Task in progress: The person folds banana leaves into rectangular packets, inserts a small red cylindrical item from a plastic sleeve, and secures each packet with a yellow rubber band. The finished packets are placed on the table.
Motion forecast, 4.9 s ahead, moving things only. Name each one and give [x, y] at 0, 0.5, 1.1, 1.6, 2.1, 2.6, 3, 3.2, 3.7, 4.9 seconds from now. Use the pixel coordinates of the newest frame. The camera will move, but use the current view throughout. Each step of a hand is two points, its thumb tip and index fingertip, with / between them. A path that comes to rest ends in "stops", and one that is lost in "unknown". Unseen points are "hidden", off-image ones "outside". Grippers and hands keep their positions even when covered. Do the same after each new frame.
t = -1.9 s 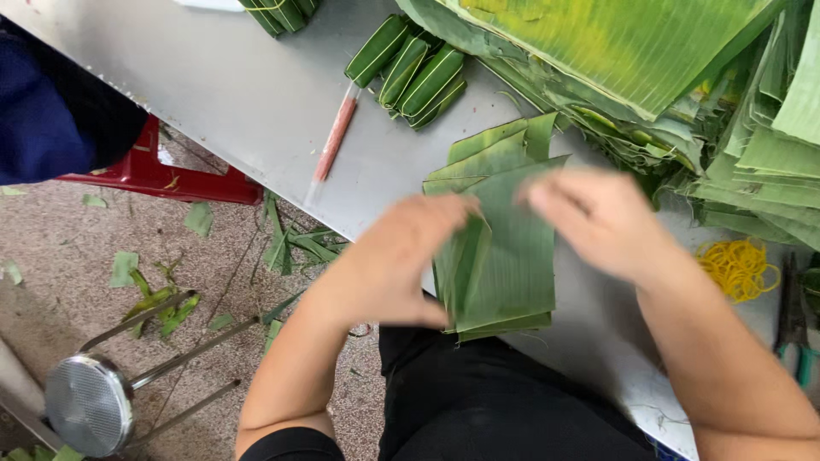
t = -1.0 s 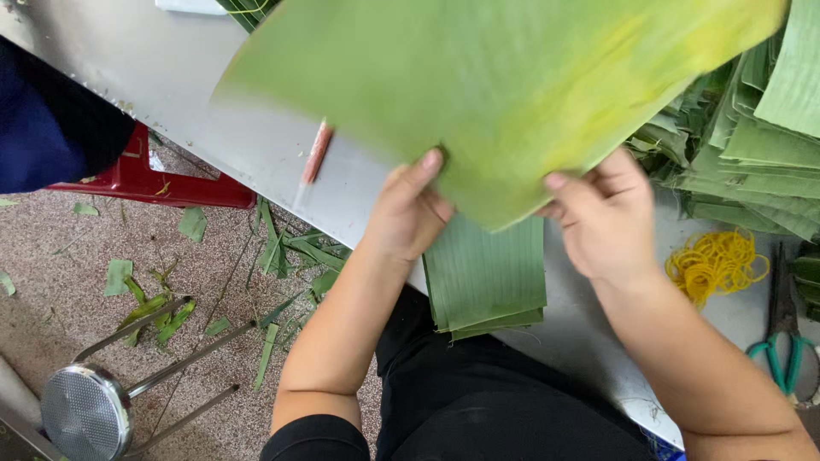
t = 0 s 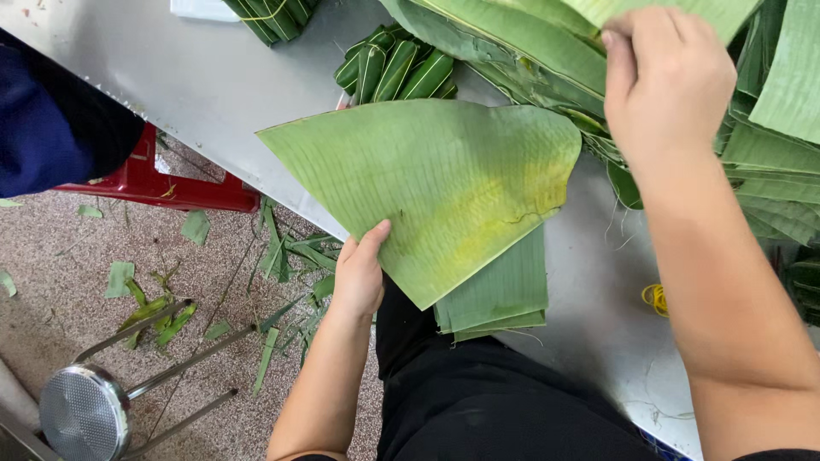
large yellow-patched banana leaf: [429, 190] [426, 186] [331, 158] [364, 223] [228, 156] [412, 169] [478, 219] [497, 173] [400, 182] [226, 103]
large green banana leaf: [666, 10] [545, 60] [448, 207] [489, 248] [192, 195] [429, 137] [497, 229] [515, 153] [404, 170] [227, 93]
left hand: [381, 224]/[388, 207] [397, 224]/[398, 202] [334, 223]/[378, 194] [446, 281]/[447, 246] [247, 233]/[258, 209] [417, 249]/[418, 228] [447, 253]/[450, 226] [405, 218]/[400, 205] [414, 228]/[443, 208] [234, 124]/[171, 90]
right hand: [627, 53]/[621, 54] [539, 127]/[540, 72] [514, 290]/[477, 256] [591, 225]/[591, 222] [665, 200]/[667, 173] [468, 355]/[468, 268] [488, 241]/[480, 206] [470, 259]/[457, 235] [460, 222]/[461, 175] [590, 55]/[602, 19]

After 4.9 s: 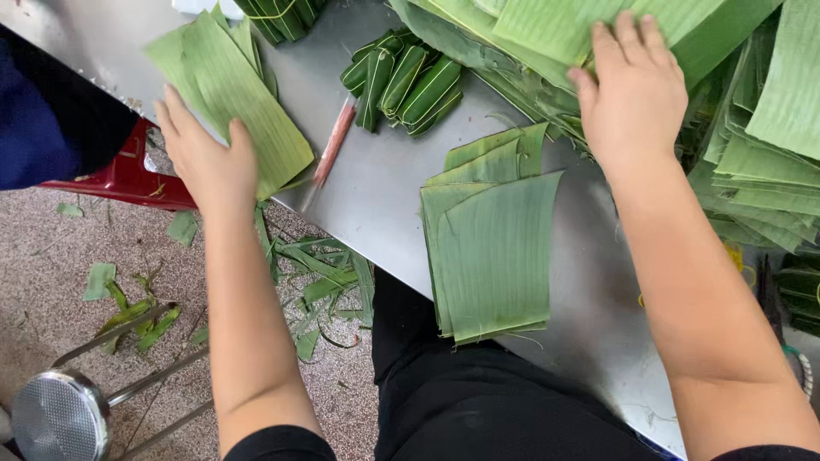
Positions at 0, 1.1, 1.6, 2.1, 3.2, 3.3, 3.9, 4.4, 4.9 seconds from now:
large yellow-patched banana leaf: [231, 102] [279, 173] stops
long pale green banana leaf piece: [557, 26] [247, 107] [191, 90] [245, 94] stops
green banana leaf strip: [673, 18] [605, 65] [717, 62] [495, 211] [362, 196] [329, 214] [196, 245] [519, 295] [482, 282]
left hand: [237, 123]/[174, 86] [237, 137]/[190, 99] [215, 144]/[181, 118] [423, 182]/[467, 163] [388, 212]/[404, 191] [357, 211]/[368, 183] [219, 255]/[201, 224] [487, 295]/[507, 271] [430, 240]/[484, 235]
right hand: [592, 68]/[604, 35] [571, 130]/[589, 70] [715, 79]/[707, 61] [558, 243]/[537, 211] [478, 281]/[488, 233] [493, 265]/[492, 230] [439, 324]/[433, 260] [526, 256]/[507, 233] [501, 363]/[473, 324]

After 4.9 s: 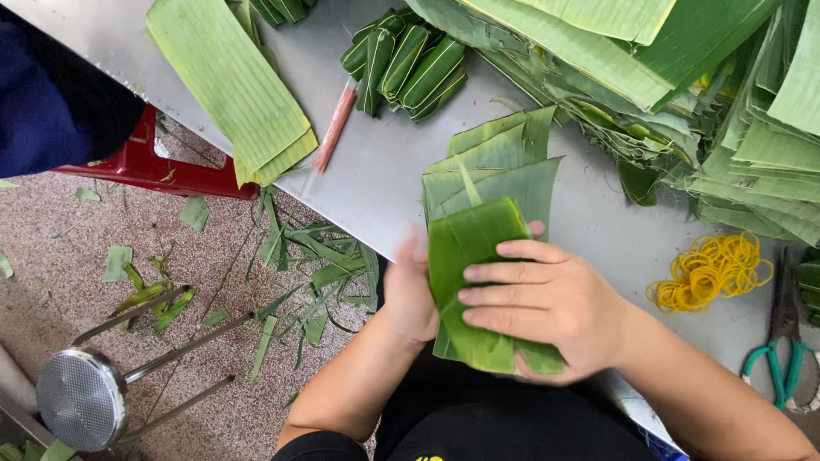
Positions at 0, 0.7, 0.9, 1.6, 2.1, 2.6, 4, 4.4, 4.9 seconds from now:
red sausage stick in plastic sleeve: [334, 128] [334, 128] [338, 109] [496, 266] [512, 275] hidden hidden hidden hidden
green banana leaf strip: [484, 275] [508, 269] [511, 229] [506, 242] [504, 243] [505, 235] [489, 244] [492, 241] [484, 225]
dark green banana leaf wrapper (packet): [525, 190] [525, 190] [525, 190] [525, 190] [525, 190] [525, 190] [511, 260] [511, 249] [510, 226]
left hand: [433, 230]/[490, 226] [482, 279]/[480, 256] [374, 161]/[352, 122] [467, 268]/[476, 263] [473, 282]/[461, 289] [499, 289]/[500, 268] [473, 273]/[470, 264] [490, 287]/[486, 266] [490, 257]/[486, 240]
right hand: [502, 359]/[474, 318] [521, 277]/[511, 256] [517, 288]/[495, 263] [526, 285]/[521, 284] [533, 284]/[552, 291] [516, 292]/[514, 268] [502, 282]/[502, 260] [508, 288]/[507, 260] [508, 264]/[500, 235]

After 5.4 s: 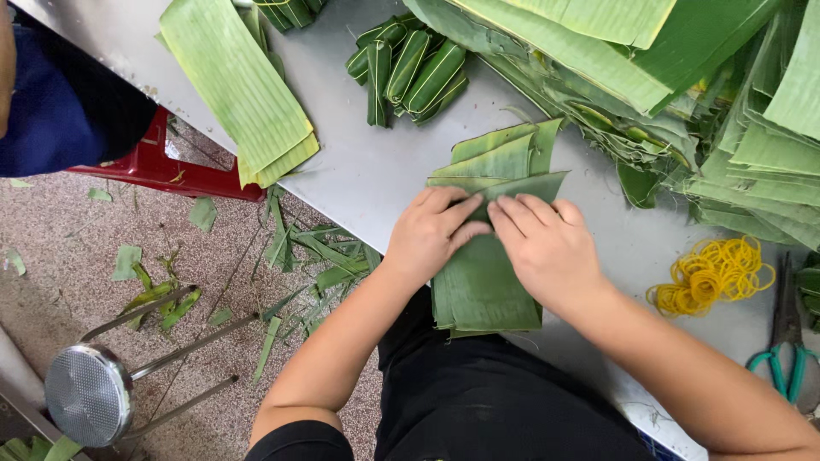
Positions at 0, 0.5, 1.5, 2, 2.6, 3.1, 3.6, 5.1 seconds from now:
dark green banana leaf wrapper (packet): [493, 201] [489, 231] [512, 298] [503, 296] [525, 311] [519, 310] [540, 320] [482, 247]
left hand: [482, 232]/[476, 200] [494, 253]/[490, 213] [488, 338]/[494, 227] [504, 317]/[505, 245] [498, 311]/[531, 295] [507, 329]/[527, 270] [536, 348]/[534, 270] [501, 288]/[463, 203]
right hand: [504, 237]/[496, 207] [509, 257]/[512, 199] [518, 337]/[510, 258] [505, 321]/[494, 278] [493, 333]/[500, 297] [537, 289]/[519, 277] [546, 289]/[530, 272] [718, 270]/[727, 267]

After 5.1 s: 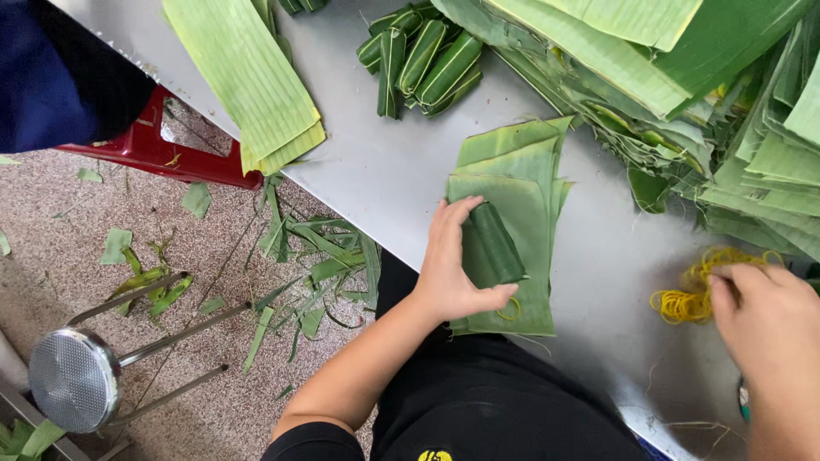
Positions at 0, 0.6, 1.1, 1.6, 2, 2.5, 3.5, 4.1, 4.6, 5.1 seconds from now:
dark green banana leaf wrapper (packet): [493, 245] [534, 309] [500, 265] [490, 268] [524, 270] [522, 329] [444, 51] stops
yellow rubber band: [712, 278] [565, 277] [492, 264] [485, 273] [519, 274] [535, 339] [444, 51] stops
light green banana leaf piece: [625, 19] [625, 19] [625, 19] [625, 19] [625, 19] [625, 19] [625, 19] outside [598, 3] [473, 164]
left hand: [508, 287]/[474, 199] [526, 375]/[552, 249] [508, 318]/[493, 211] [513, 300]/[455, 215] [537, 321]/[508, 224] [493, 381]/[546, 275] [417, 143]/[434, 86] [513, 289]/[523, 253] [501, 248]/[509, 215] [438, 190]/[441, 177]
right hand: [721, 278]/[729, 275] [575, 289]/[571, 274] [527, 329]/[531, 329] [641, 297]/[556, 282] [543, 320]/[506, 284] [561, 294]/[541, 298] [685, 241]/[702, 223] [645, 39]/[656, 15] [703, 37]/[696, 18] [703, 261]/[703, 245]

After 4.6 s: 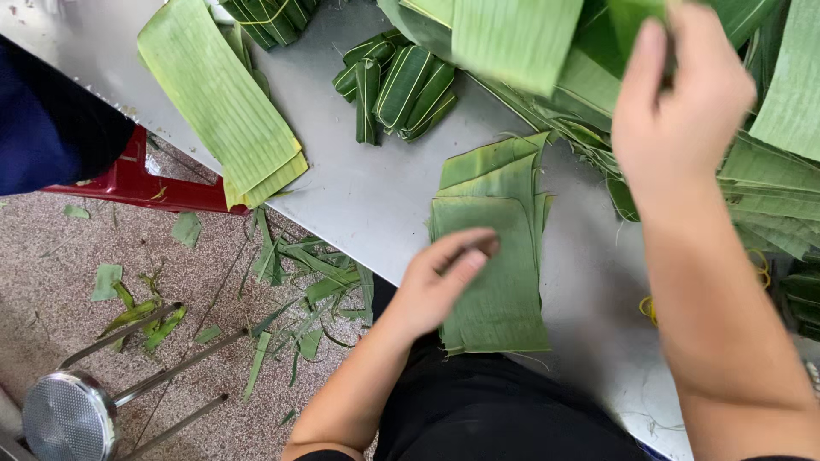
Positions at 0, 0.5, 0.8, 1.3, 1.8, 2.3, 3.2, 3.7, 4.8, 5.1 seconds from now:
light green banana leaf piece: [538, 32] [445, 184] [476, 226] [494, 242] [481, 235] [479, 247] [467, 337] [502, 347] [503, 241] [492, 243]
left hand: [483, 261]/[489, 228] [419, 208]/[422, 193] [426, 237]/[448, 224] [484, 270]/[495, 255] [459, 247]/[477, 250] [477, 266]/[485, 259] [421, 258]/[456, 263] [513, 332]/[513, 315] [463, 296]/[423, 236] [442, 280]/[427, 236]
right hand: [653, 49]/[644, 31] [681, 260]/[679, 245] [553, 334]/[536, 320] [540, 287]/[526, 259] [540, 306]/[534, 279] [522, 297]/[512, 288] [476, 350]/[454, 316] [508, 302]/[542, 298] [518, 296]/[490, 272] [494, 307]/[465, 281]

